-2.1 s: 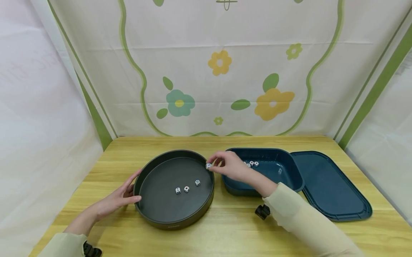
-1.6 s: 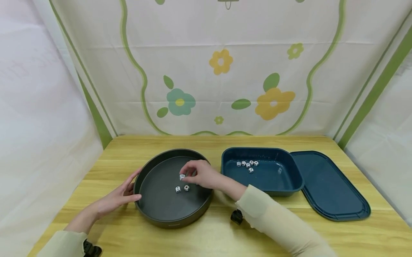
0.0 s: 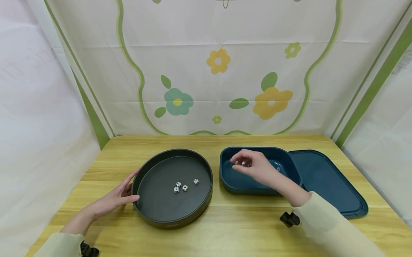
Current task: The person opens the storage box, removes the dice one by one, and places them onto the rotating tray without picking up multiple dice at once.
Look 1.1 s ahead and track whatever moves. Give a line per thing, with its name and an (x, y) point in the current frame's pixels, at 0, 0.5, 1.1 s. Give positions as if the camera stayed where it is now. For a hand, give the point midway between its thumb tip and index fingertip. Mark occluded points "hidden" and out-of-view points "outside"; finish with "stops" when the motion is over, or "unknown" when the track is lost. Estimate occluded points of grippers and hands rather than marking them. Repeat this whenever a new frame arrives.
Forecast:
right hand: (232, 166) (258, 163) (255, 165)

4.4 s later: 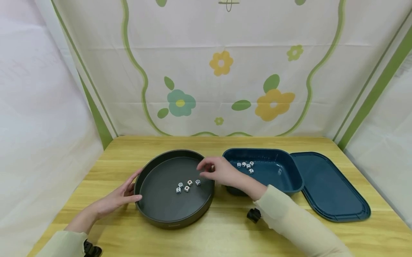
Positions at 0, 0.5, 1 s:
right hand: (198, 174) (235, 167) (253, 166)

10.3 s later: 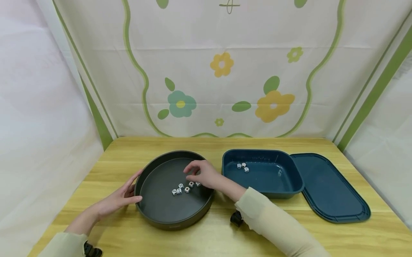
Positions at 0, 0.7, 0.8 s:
right hand: (186, 177) (237, 164) (244, 163)

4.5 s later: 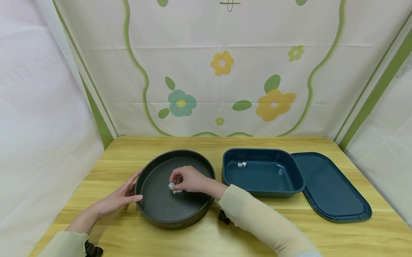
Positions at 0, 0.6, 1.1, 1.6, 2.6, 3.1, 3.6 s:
small white die: (171, 186) (159, 186) stops
small white die: (244, 164) (244, 164) (244, 164) (244, 164) (243, 172) (245, 171) (238, 157)
right hand: (169, 189) (186, 180) (219, 169) (240, 164) (244, 174) (245, 172) (237, 160)

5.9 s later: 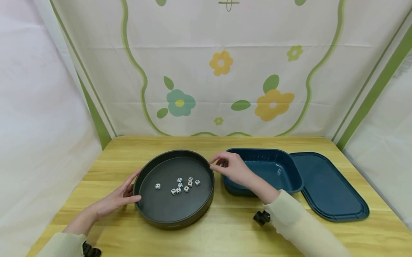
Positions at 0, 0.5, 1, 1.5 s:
right hand: (210, 167) (238, 161) (238, 165) (238, 172)

